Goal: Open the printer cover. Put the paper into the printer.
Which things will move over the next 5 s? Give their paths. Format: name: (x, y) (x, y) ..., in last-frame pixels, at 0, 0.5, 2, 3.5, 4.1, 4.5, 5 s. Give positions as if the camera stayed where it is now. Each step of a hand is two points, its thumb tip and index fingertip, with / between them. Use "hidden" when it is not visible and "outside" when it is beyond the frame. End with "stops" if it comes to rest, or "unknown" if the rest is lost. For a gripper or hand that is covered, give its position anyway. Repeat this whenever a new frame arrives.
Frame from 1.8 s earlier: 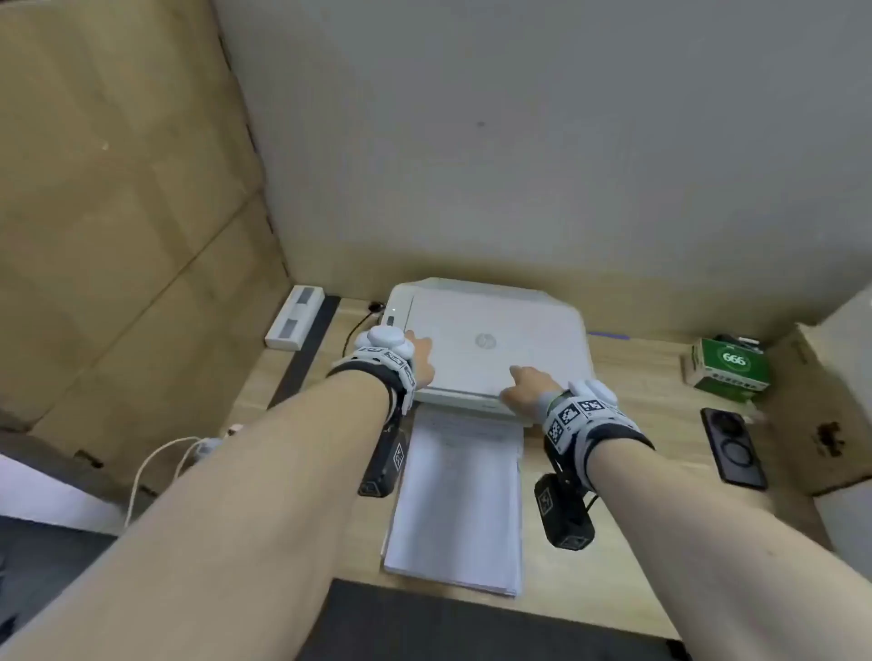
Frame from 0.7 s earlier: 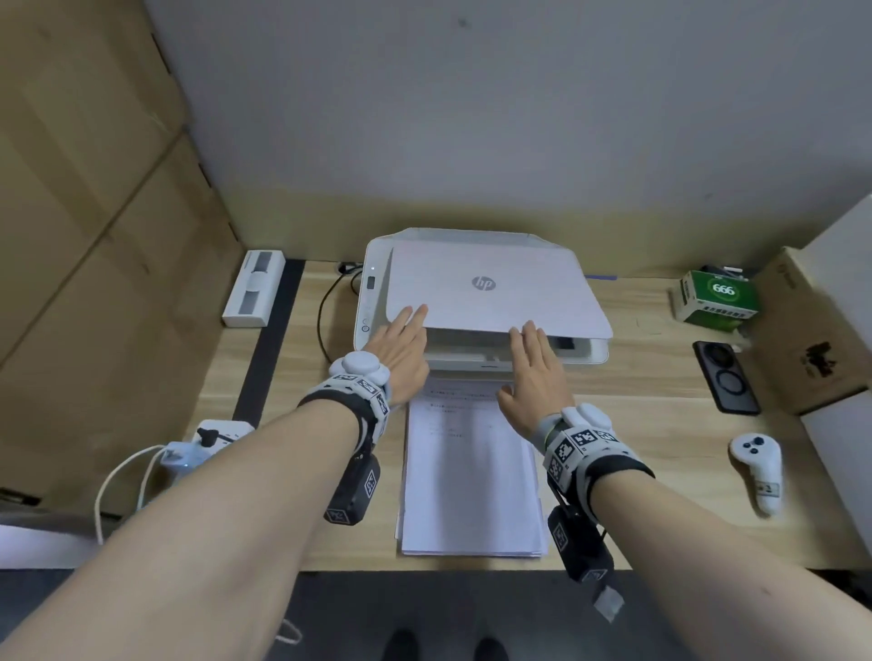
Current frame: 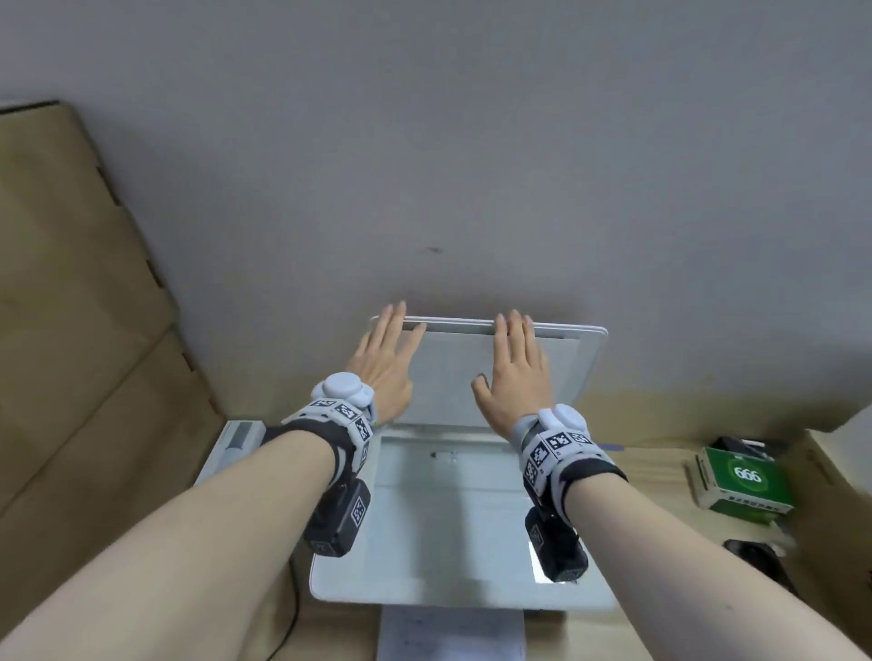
paper sheet with a few lines of text: (452, 638) (452, 638) (452, 638) outside outside (469, 572) (462, 509)
left hand: (393, 378)/(417, 321) (400, 354)/(427, 300) (402, 550)/(409, 564) outside outside/(387, 657) (407, 577)/(418, 538) (424, 510)/(417, 481)
right hand: (483, 379)/(504, 320) (482, 356)/(501, 302) (485, 546)/(487, 513) outside outside (503, 563)/(499, 525) (490, 497)/(495, 463)

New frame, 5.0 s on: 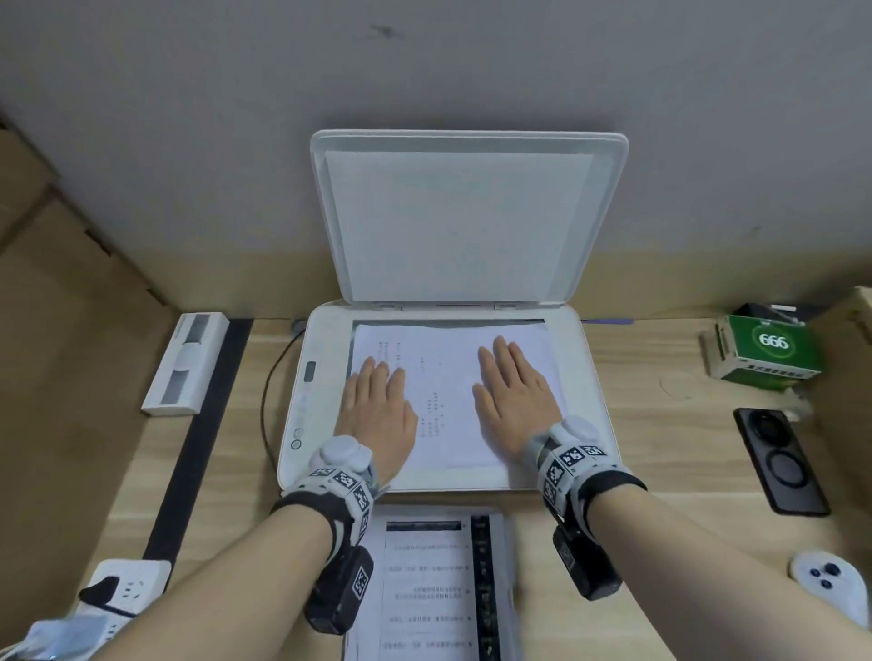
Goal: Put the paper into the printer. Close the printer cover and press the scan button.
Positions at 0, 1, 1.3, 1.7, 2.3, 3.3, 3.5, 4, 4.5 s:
white printer cover: (463, 221) (463, 221) (466, 230) (462, 227) (460, 226) (456, 339) (456, 379) (463, 391) (461, 390)
left hand: (404, 402)/(397, 372) (407, 342)/(399, 331) (362, 177)/(359, 132) (364, 185)/(369, 127) (359, 184)/(363, 116) (378, 381)/(362, 390) (369, 449)/(384, 406) (323, 405)/(315, 367) (298, 392)/(309, 396)
right hand: (481, 385)/(488, 347) (478, 332)/(486, 320) (518, 181)/(524, 135) (508, 201)/(522, 124) (497, 195)/(516, 106) (502, 381)/(507, 357) (482, 462)/(489, 422) (416, 415)/(427, 371) (387, 389)/(400, 346)

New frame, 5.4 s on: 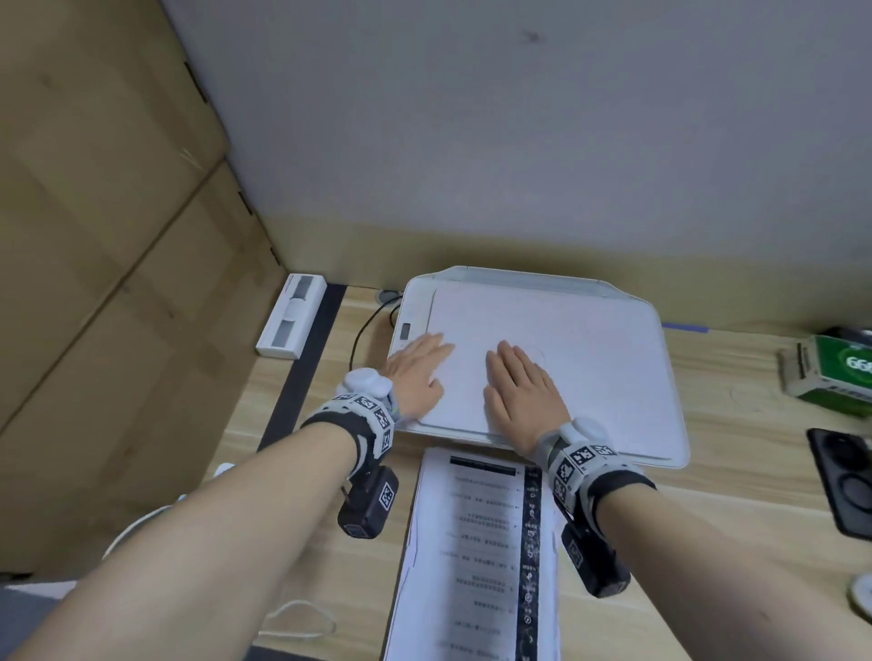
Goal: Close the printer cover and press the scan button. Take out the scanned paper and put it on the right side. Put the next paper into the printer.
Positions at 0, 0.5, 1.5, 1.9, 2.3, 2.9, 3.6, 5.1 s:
white printer cover: (545, 364) (541, 365) (581, 201) (574, 211) stops
paper sheet with a few lines of text: (530, 370) (530, 370) (530, 370) (524, 358) (530, 411) (724, 538) (708, 587) (711, 591)
paper sheet with black stripe: (474, 559) (474, 559) (474, 559) (474, 559) (474, 559) (474, 559) (474, 559) (540, 494)
left hand: (432, 377)/(449, 336) (443, 433)/(490, 382) (491, 220)/(532, 148) (485, 348)/(504, 302) (504, 467)/(531, 411) (676, 549)/(749, 547) (620, 575)/(674, 557) (498, 479)/(524, 464)
right hand: (491, 386)/(493, 351) (574, 460)/(576, 441) (648, 225)/(671, 145) (565, 375)/(567, 338) (589, 420)/(597, 430) (834, 572)/(850, 588) (765, 597)/(783, 588) (584, 450)/(587, 460)

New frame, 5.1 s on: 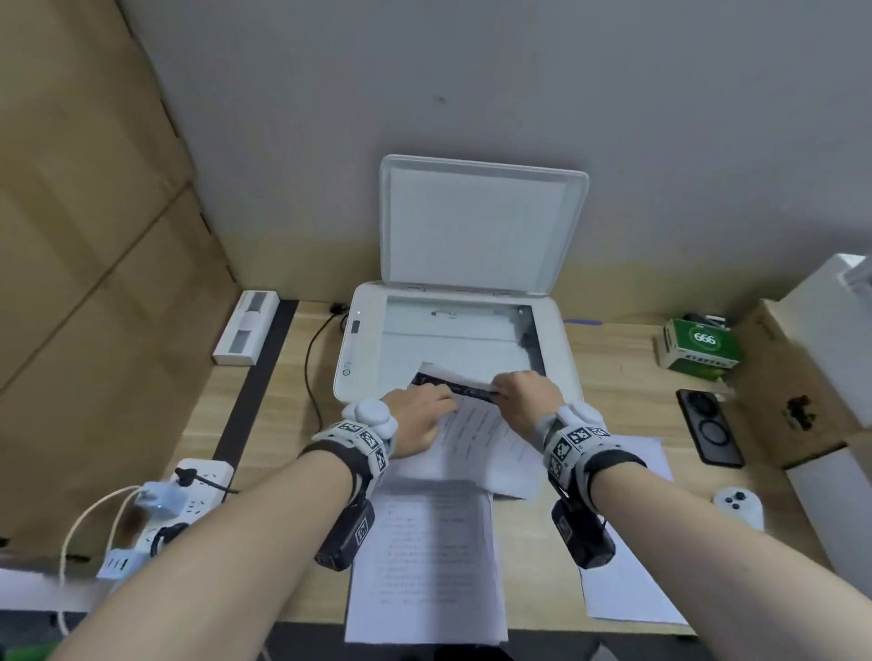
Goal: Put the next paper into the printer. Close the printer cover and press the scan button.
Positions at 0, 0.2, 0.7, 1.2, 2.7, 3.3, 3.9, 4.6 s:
white printer cover: (477, 228) (477, 228) (477, 228) (477, 228) (474, 312) (472, 333) stops
paper sheet with black stripe: (470, 433) (471, 408) (460, 360) (463, 347) hidden hidden hidden hidden
left hand: (435, 420)/(455, 410) (425, 409)/(445, 385) (433, 360)/(434, 336) (432, 350)/(432, 325) (434, 352)/(430, 309) (377, 349)/(372, 324) (349, 340)/(347, 355) (357, 349)/(349, 338)
right hand: (500, 395)/(502, 403) (484, 376)/(476, 345) (490, 342)/(503, 319) (489, 331)/(501, 309) (488, 363)/(506, 340) (443, 345)/(449, 337) (416, 336)/(420, 310) (419, 351)/(421, 325)

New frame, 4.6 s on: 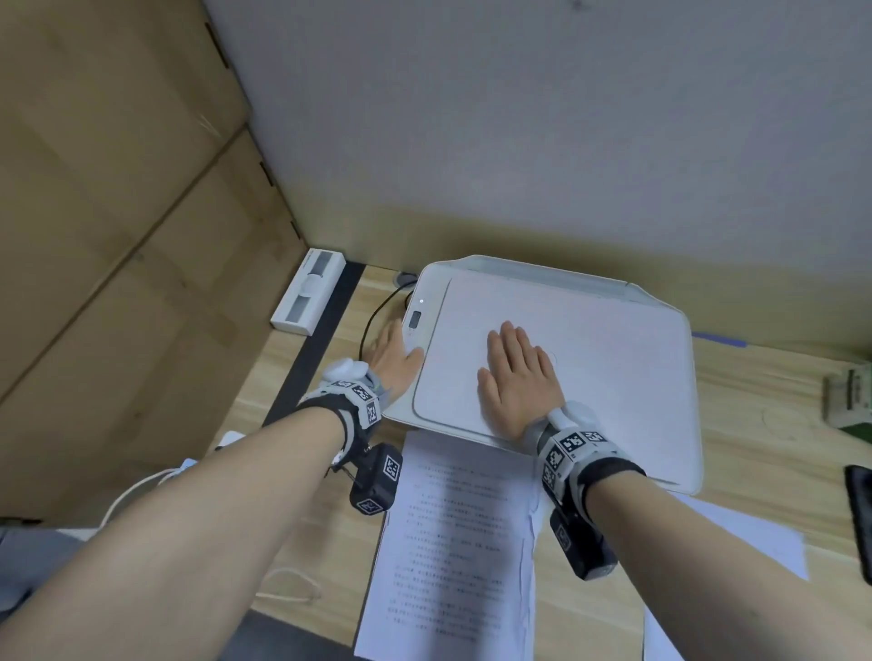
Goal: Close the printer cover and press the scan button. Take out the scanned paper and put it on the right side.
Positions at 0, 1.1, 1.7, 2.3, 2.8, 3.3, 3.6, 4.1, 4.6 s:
white printer cover: (559, 371) (593, 313) (600, 209) stops
paper sheet with black stripe: hidden (546, 369) (546, 369) (541, 358) (551, 402) (622, 473) (698, 541) (701, 611) (708, 619)
left hand: (411, 350)/(406, 333) (483, 324)/(489, 325) (500, 200)/(551, 119) (486, 370)/(499, 330) (499, 459)/(493, 440) (559, 463)/(522, 489) (655, 554)/(639, 573) (677, 626)/(644, 632) (639, 596)/(625, 604)
right hand: (485, 371)/(494, 333) (669, 391)/(668, 340) (673, 215)/(714, 123) (574, 385)/(573, 368) (581, 460)/(579, 478) (718, 521)/(705, 505) (805, 592)/(791, 573) (816, 654)/(804, 644) (746, 614)/(747, 617)

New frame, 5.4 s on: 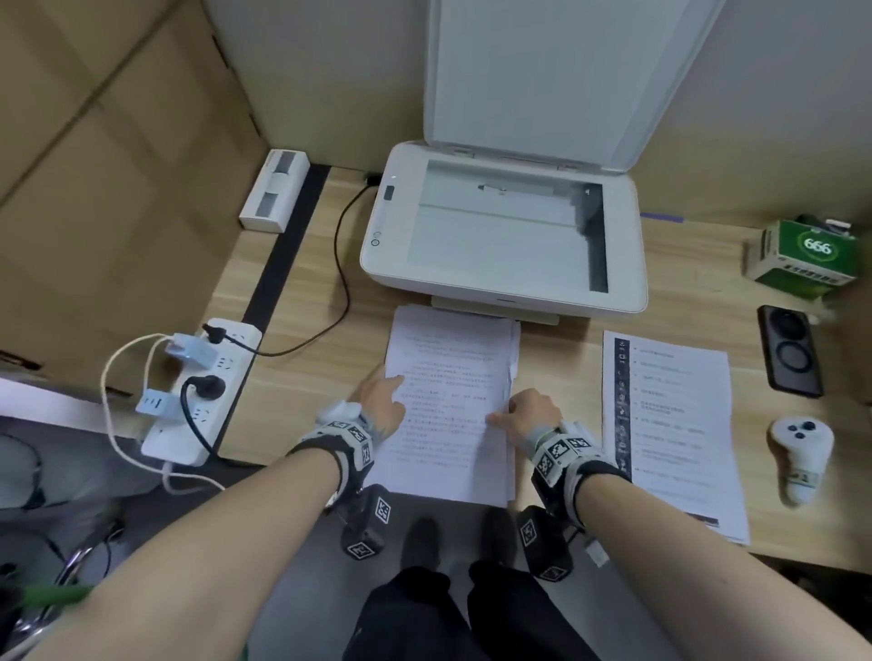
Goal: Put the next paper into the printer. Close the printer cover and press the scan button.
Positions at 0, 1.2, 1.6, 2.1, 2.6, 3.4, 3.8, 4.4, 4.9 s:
white printer cover: (552, 75) (552, 75) (552, 75) (552, 75) (552, 75) (552, 75) (556, 76) (529, 138) (528, 150)
paper sheet with dense text: (447, 403) (501, 333) (501, 287) (504, 232) (509, 225) (508, 233) stops
left hand: (396, 398)/(401, 373) (437, 275)/(453, 248) (433, 257)/(441, 215) (458, 213)/(452, 185) (462, 208)/(452, 180) (477, 132)/(474, 106) (480, 16)/outside (438, 142)/(442, 142) (431, 157)/(444, 147)
right hand: (486, 419)/(511, 424) (574, 297)/(559, 304) (545, 274)/(578, 230) (540, 214)/(555, 190) (541, 206)/(553, 184) (556, 171)/(554, 174) (607, 75)/(619, 18) (581, 162)/(602, 166) (583, 179)/(616, 171)

